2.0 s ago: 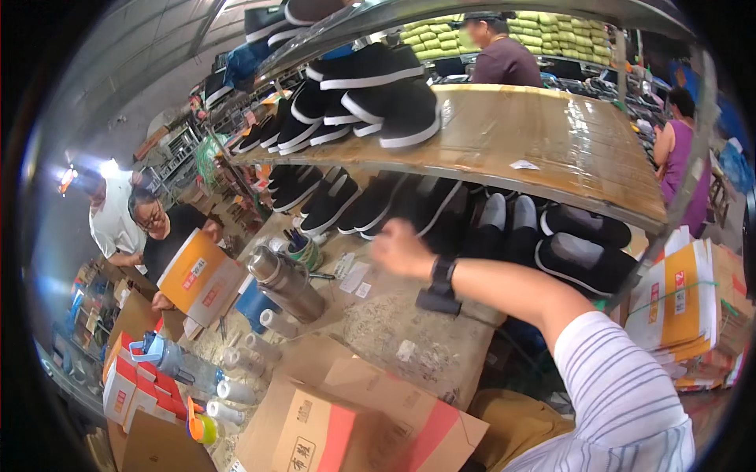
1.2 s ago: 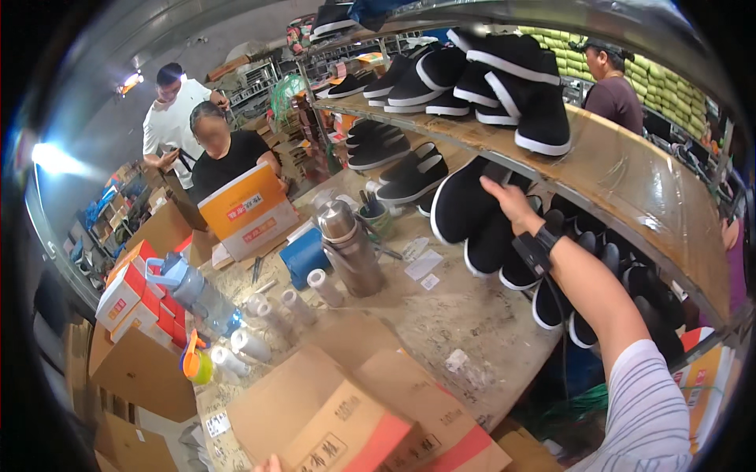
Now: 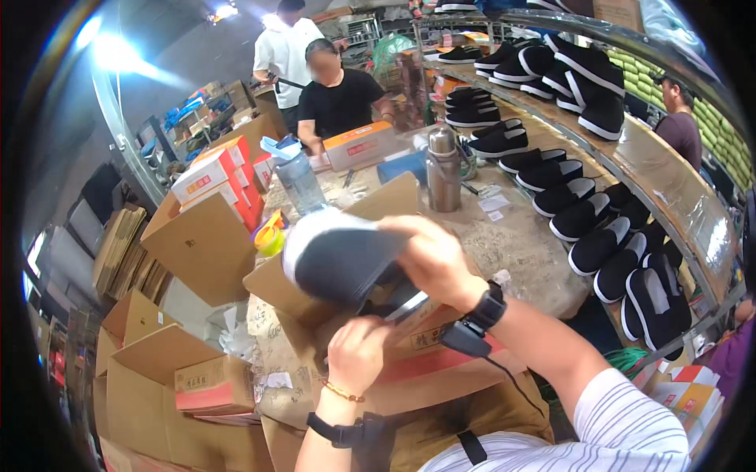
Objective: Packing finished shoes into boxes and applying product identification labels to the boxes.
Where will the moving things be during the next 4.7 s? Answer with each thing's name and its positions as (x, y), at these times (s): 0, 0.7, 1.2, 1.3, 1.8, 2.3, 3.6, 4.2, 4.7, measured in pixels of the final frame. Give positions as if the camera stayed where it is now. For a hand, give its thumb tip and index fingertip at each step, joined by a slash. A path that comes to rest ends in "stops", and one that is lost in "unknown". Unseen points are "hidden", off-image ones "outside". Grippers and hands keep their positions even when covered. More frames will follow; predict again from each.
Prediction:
brown shoebox with red stripe: (354, 301) (380, 299) (379, 302) (381, 309) (275, 381) hidden hidden hidden hidden
brown shoebox with red stripe: (443, 366) (443, 366) (443, 366) (443, 366) (443, 366) (443, 366) (408, 296) (391, 307) (378, 283)
left hand: (379, 335)/(389, 326) (307, 330)/(314, 328) (369, 354)/(346, 299) (377, 352)/(345, 300) outside/(217, 443) unknown
right hand: (401, 254)/(406, 257) (449, 213)/(446, 208) (426, 298)/(388, 265) (416, 285)/(397, 258) (423, 333)/(400, 322) (434, 381)/(385, 367) (499, 342)/(502, 297) (505, 267)/(496, 224) (407, 268)/(404, 254)

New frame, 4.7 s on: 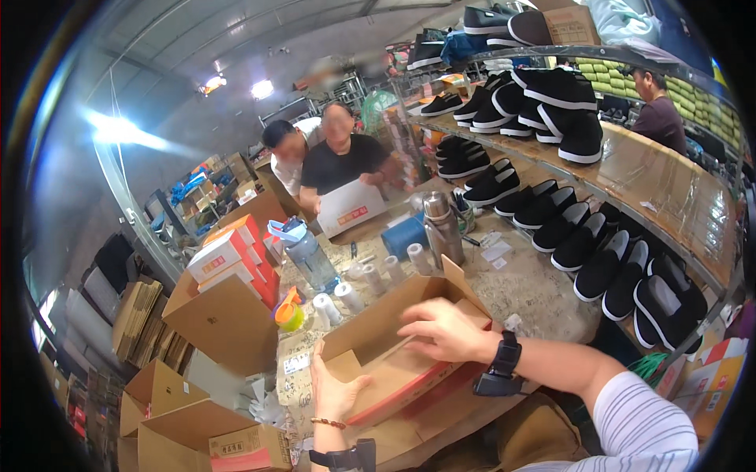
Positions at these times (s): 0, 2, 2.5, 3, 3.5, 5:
brown shoebox with red stripe: (396, 348) (406, 371) (380, 329) stops
pair of black slip-on shoes: (669, 307) (583, 275) (537, 294) (534, 296) (534, 296) (550, 284)
left hand: (365, 378)/(323, 344) (399, 385)/(369, 361) (397, 421)/(380, 405) (340, 439)/(338, 429) (331, 437)/(338, 430) (451, 371)/(429, 347)
right hand: (417, 335)/(414, 323) (591, 320)/(607, 320) (540, 323)/(548, 319) (515, 354)/(510, 342) (513, 348)/(505, 340) (561, 302)/(547, 305)

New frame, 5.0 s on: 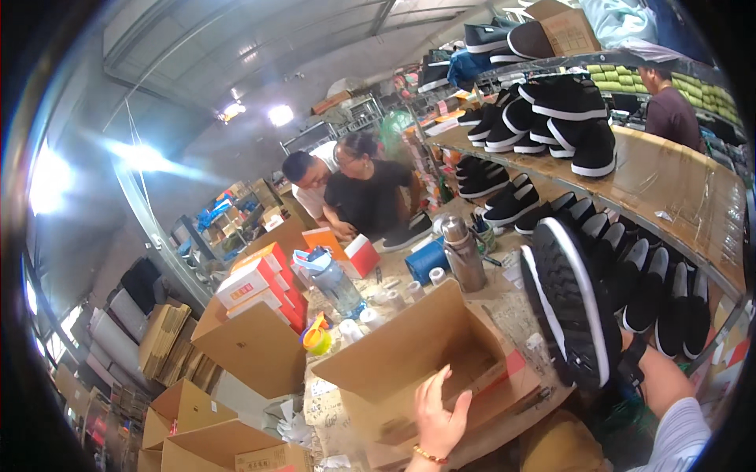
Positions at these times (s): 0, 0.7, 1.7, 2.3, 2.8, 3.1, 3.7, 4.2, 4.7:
brown shoebox with red stripe: (411, 360) (411, 360) (413, 377) (426, 376) (449, 393) (395, 448) hidden hidden hidden
brown shoebox with red stripe: (496, 401) (496, 401) (496, 401) (496, 401) (496, 401) (496, 401) (496, 401) (496, 401) (437, 380)
pair of black slip-on shoes: (569, 301) (503, 344) (437, 385) hidden hidden hidden hidden hidden hidden
left hand: (469, 391)/(448, 369) (422, 402)/(417, 388) (378, 408)/(346, 395) (428, 416)/(411, 367) (416, 423)/(367, 407) outside unknown
right hand: (580, 318)/(567, 322) (504, 339)/(489, 349) (477, 337)/(477, 324) (490, 370)/(458, 340) (532, 348)/(515, 320) (513, 330)/(493, 314) (480, 326)/(473, 315) (496, 330)/(489, 319) (515, 399)/(522, 355)

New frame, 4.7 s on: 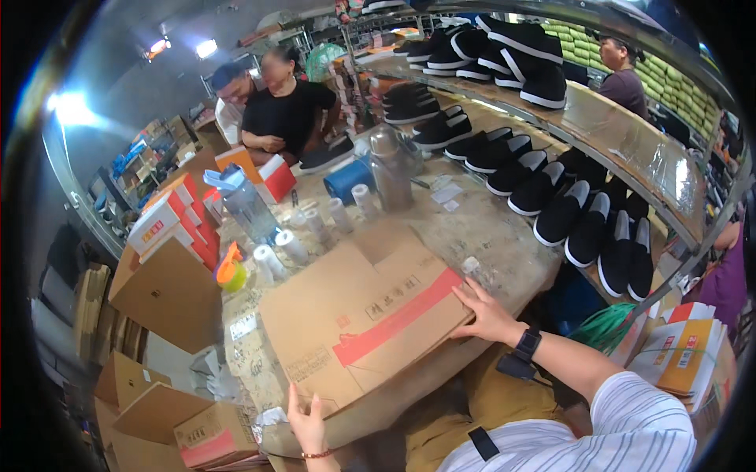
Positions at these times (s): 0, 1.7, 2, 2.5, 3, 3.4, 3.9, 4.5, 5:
brown shoebox with red stripe: (366, 313) (352, 305) (357, 300) (353, 318) (347, 318) (307, 292) stops
pair of black slip-on shoes: (575, 222) (575, 222) (575, 222) (571, 228) (524, 250) (512, 260) (464, 268) (330, 285) (341, 322)
left hand: (321, 399)/(290, 383) (308, 336)/(280, 314) (280, 325)/(245, 304) (336, 327)/(310, 309) (326, 322)/(306, 296) (405, 345)/(384, 319) (424, 329)/(409, 306) (338, 352)/(340, 333) (262, 365)/(220, 344)
right hand: (453, 333)/(456, 285) (400, 281)/(382, 235) (404, 249)/(407, 210) (566, 199)/(578, 202) (532, 241)/(533, 256) (498, 271)/(488, 271) (430, 315)/(409, 313) (371, 272)/(386, 266) (402, 213)/(403, 218)

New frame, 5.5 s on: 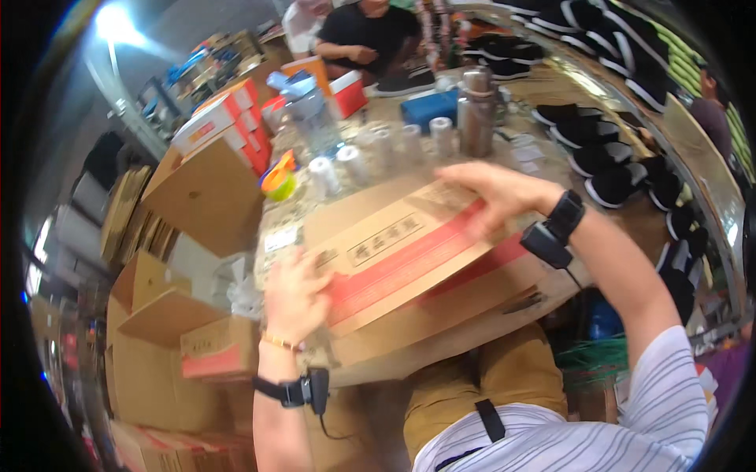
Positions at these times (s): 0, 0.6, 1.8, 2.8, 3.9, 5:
brown shoebox with red stripe: (402, 254) (426, 245) (376, 294) hidden hidden hidden
brown shoebox with red stripe: (455, 301) (455, 301) (455, 301) (455, 301) (455, 301) (424, 249)
left hand: (337, 299)/(330, 266) (413, 293)/(368, 239) (305, 370)/(315, 347) unknown
right hand: (470, 223)/(444, 173) (483, 226)/(473, 175) (492, 297)/(469, 211) (344, 379)/(312, 338) (397, 387)/(369, 363) (503, 316)/(520, 260)

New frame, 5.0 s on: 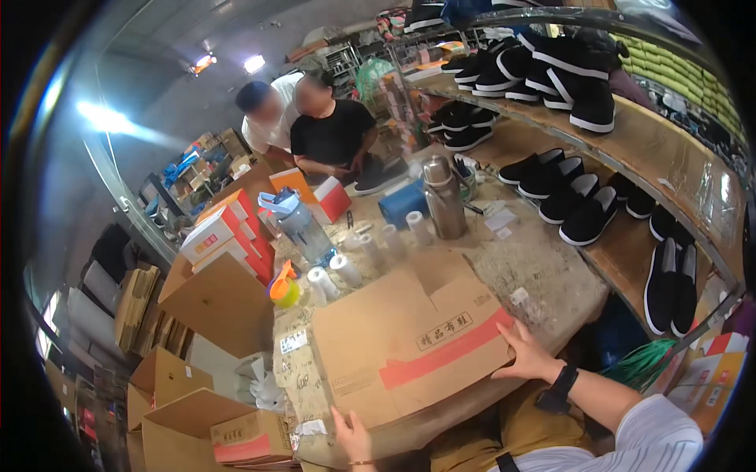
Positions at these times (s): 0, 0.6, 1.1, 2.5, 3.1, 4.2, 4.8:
brown shoebox with red stripe: (411, 336) (390, 346) (400, 319) (416, 334) (406, 339) (355, 337) (404, 339)
pair of black slip-on shoes: (579, 209) (579, 209) (579, 209) (577, 209) (568, 228) (439, 258) (409, 344)
left hand: (349, 414)/(327, 404) (336, 408)/(305, 386) (356, 344)/(322, 322) (383, 353)/(365, 330) (382, 358)/(367, 331) (405, 367)/(409, 353) (361, 353)/(333, 343)
right hand: (495, 377)/(500, 324) (516, 324)/(490, 299) (420, 325)/(417, 321) (580, 203)/(585, 199) (576, 207)/(564, 212) (451, 287)/(447, 279) (484, 260)/(476, 246)

